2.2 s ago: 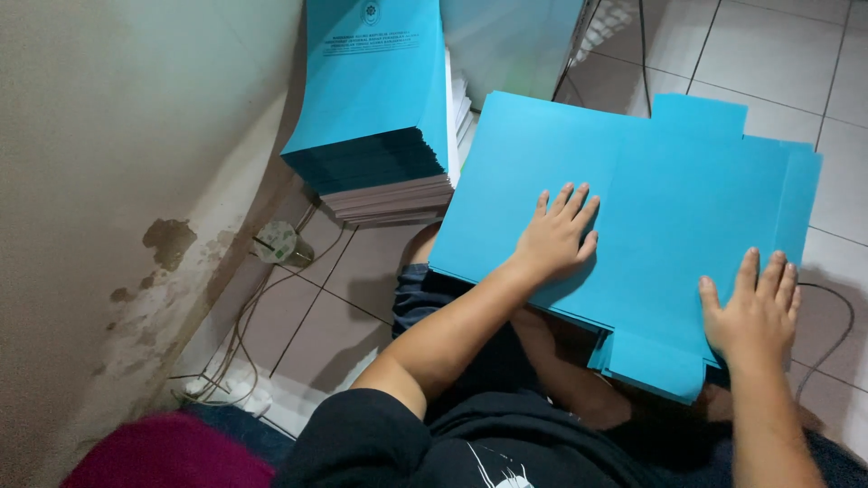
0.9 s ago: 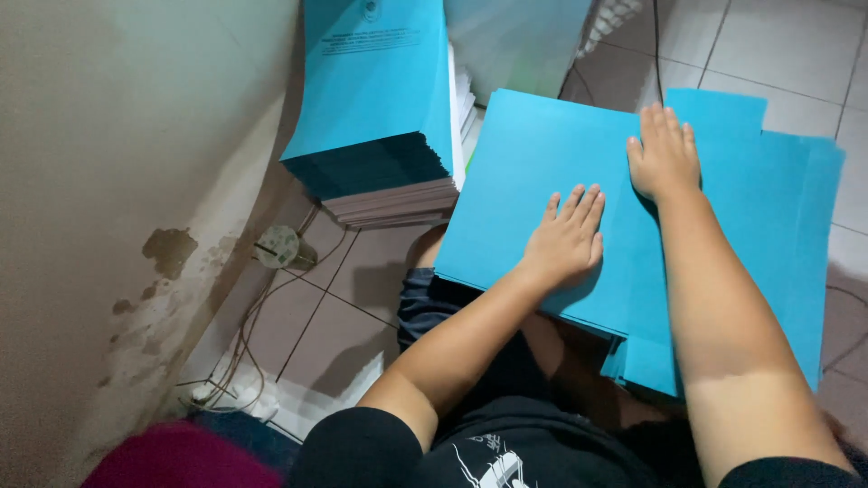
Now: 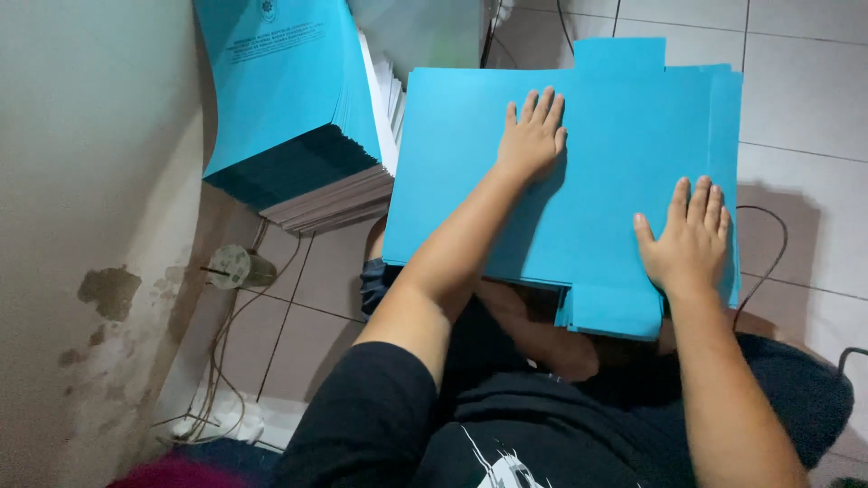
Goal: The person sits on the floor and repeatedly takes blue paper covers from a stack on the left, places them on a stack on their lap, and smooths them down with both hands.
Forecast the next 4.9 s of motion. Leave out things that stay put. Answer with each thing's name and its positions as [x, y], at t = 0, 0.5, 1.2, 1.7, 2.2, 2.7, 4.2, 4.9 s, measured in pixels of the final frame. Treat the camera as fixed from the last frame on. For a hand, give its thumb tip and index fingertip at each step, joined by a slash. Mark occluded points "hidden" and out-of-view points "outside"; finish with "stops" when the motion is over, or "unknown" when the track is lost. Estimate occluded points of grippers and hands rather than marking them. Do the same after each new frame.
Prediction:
blue paper folder cover: [277, 75] [277, 75] [277, 75] [266, 62] [295, 101] [518, 116] [546, 171] [541, 171]
left hand: [564, 129]/[560, 96] [416, 146]/[425, 123] [274, 136]/[277, 126] [266, 129]/[278, 128] [287, 164]/[293, 146] [432, 227]/[439, 208] [535, 204]/[534, 164] [536, 205]/[533, 164]
right hand: [639, 216]/[689, 179] [604, 209]/[634, 183] [312, 142]/[329, 107] [290, 133]/[306, 102] [369, 111]/[351, 110] [571, 184]/[578, 156] [658, 224]/[713, 185] [674, 218]/[710, 191]

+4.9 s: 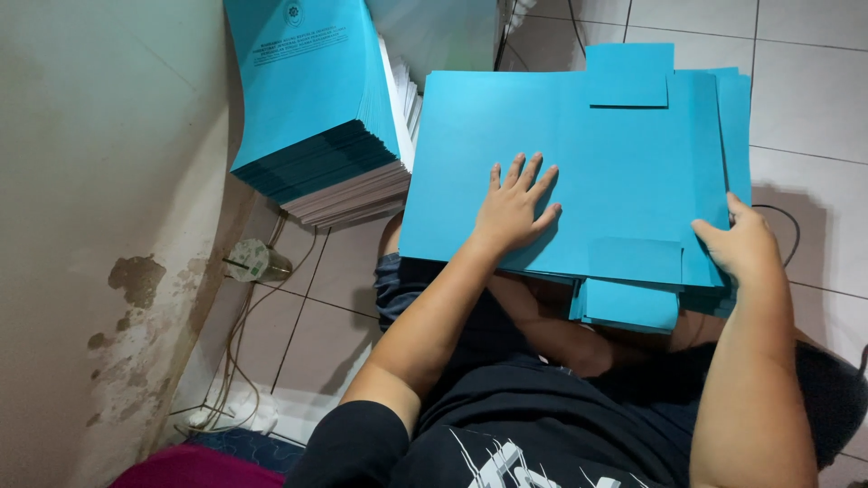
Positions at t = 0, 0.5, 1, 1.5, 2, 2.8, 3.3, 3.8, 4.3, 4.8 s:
blue paper folder cover: [563, 174] [577, 180] [573, 179] [574, 178] [574, 181] [575, 181] [584, 181] stops
left hand: [559, 206]/[556, 167] [561, 209]/[566, 173] [562, 209]/[567, 174] [564, 207]/[567, 171] [563, 208]/[562, 170] [563, 213]/[563, 171] [564, 211]/[563, 170] [563, 210]/[561, 169] [565, 208]/[565, 168] [580, 103]/[568, 73]
right hand: [698, 221]/[734, 194] [746, 237]/[765, 212] [680, 207]/[708, 175] [682, 110]/[709, 78] [648, 247]/[665, 174] [597, 204]/[621, 158] [583, 102]/[623, 66] [589, 96]/[612, 64] [656, 171]/[714, 142] [657, 171]/[716, 141]

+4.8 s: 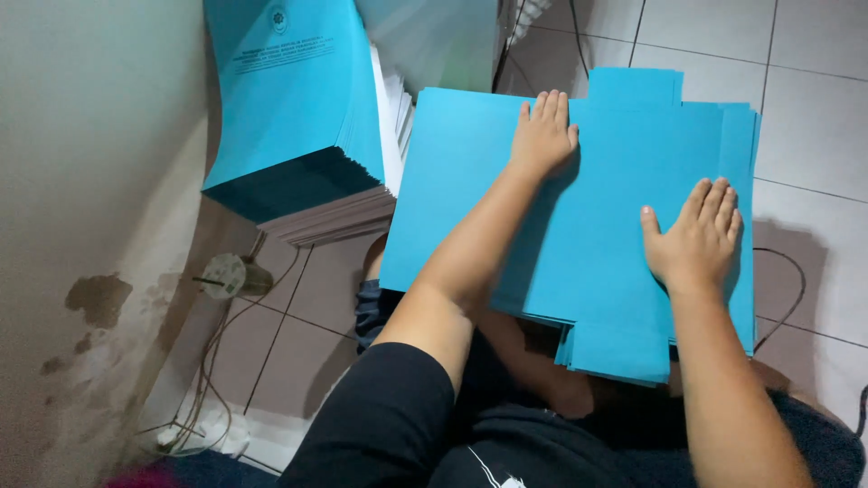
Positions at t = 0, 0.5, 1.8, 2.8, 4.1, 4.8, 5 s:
left hand: [574, 126]/[563, 93] [563, 232]/[545, 186] [546, 223]/[538, 182] [545, 223]/[538, 183] [570, 250]/[584, 216] [601, 132]/[594, 96] [587, 153]/[573, 116]
right hand: [648, 209]/[711, 180] [650, 207]/[713, 181] [643, 127]/[696, 105] [635, 200]/[700, 172] [583, 318]/[615, 248] [581, 316]/[612, 250] [585, 310]/[615, 253]

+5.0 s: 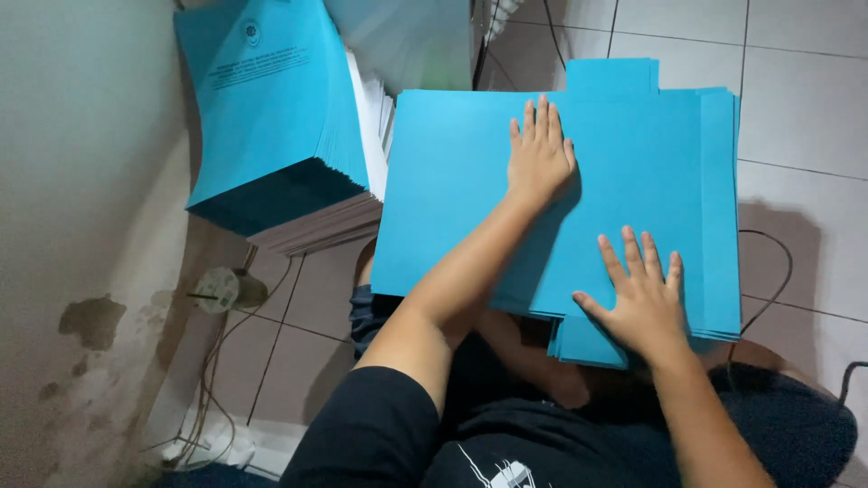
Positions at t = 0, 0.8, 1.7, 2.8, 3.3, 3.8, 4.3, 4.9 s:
blue paper folder cover: [260, 92] [260, 92] [300, 154] [546, 196] [537, 192] [546, 192] [549, 206] [548, 204]
left hand: [569, 143]/[552, 108] [246, 206]/[230, 180] [308, 245]/[308, 234] [537, 244]/[536, 199] [537, 249]/[535, 202] [530, 238]/[536, 200] [518, 218]/[532, 203] [523, 201]/[526, 164]
right hand: [575, 298]/[601, 240] [346, 233]/[336, 174] [352, 176]/[347, 159] [691, 257]/[716, 217] [695, 252]/[703, 238] [788, 227]/[722, 211] [537, 248]/[538, 215] [527, 246]/[535, 206]

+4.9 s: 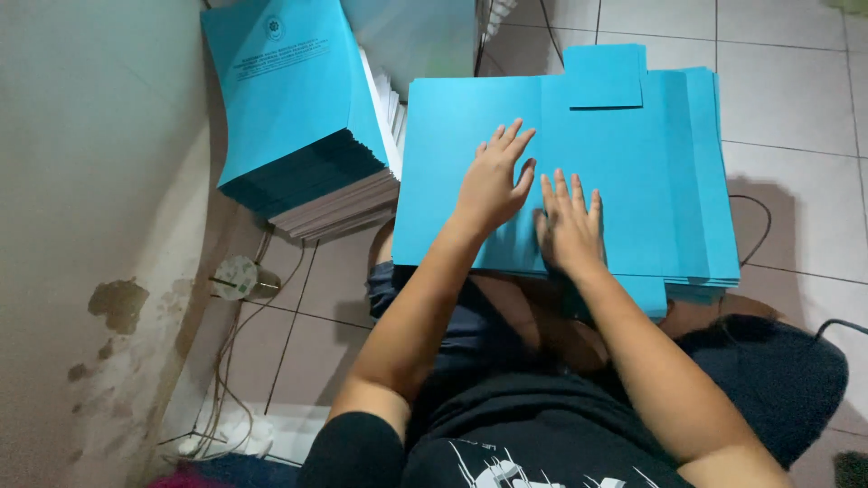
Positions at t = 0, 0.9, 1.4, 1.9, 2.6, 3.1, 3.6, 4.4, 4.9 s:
left hand: [534, 167]/[536, 132] [514, 166]/[509, 136] [508, 165]/[506, 135] [512, 164]/[506, 136] [521, 166]/[508, 136] [526, 163]/[518, 138] [556, 163]/[551, 130] [562, 164]/[549, 128] [561, 160]/[547, 123]
right hand: [535, 216]/[542, 178] [514, 113]/[529, 84] [522, 177]/[534, 144] [577, 237]/[592, 234] [614, 226]/[629, 240] [579, 238]/[599, 202] [538, 236]/[559, 199] [652, 208]/[690, 181] [674, 190]/[694, 159]

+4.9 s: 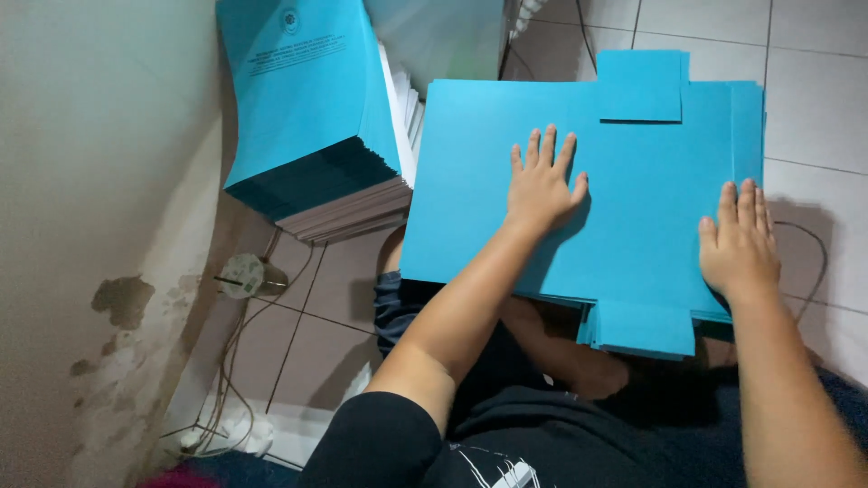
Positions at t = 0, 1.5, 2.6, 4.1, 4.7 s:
blue paper folder cover: [586, 190] [587, 195] [585, 189] [576, 163] [577, 161]
stack of unfolded blue folders: [586, 202] [586, 202] [585, 201] [576, 175] [577, 173]
left hand: [584, 175]/[571, 134] [584, 179]/[570, 135] [576, 170]/[558, 130] [537, 251]/[562, 227] [535, 246]/[564, 224]
right hand: [706, 217]/[733, 183] [604, 112]/[627, 78] [712, 204]/[758, 187] [697, 171]/[742, 156] [697, 171]/[743, 156]

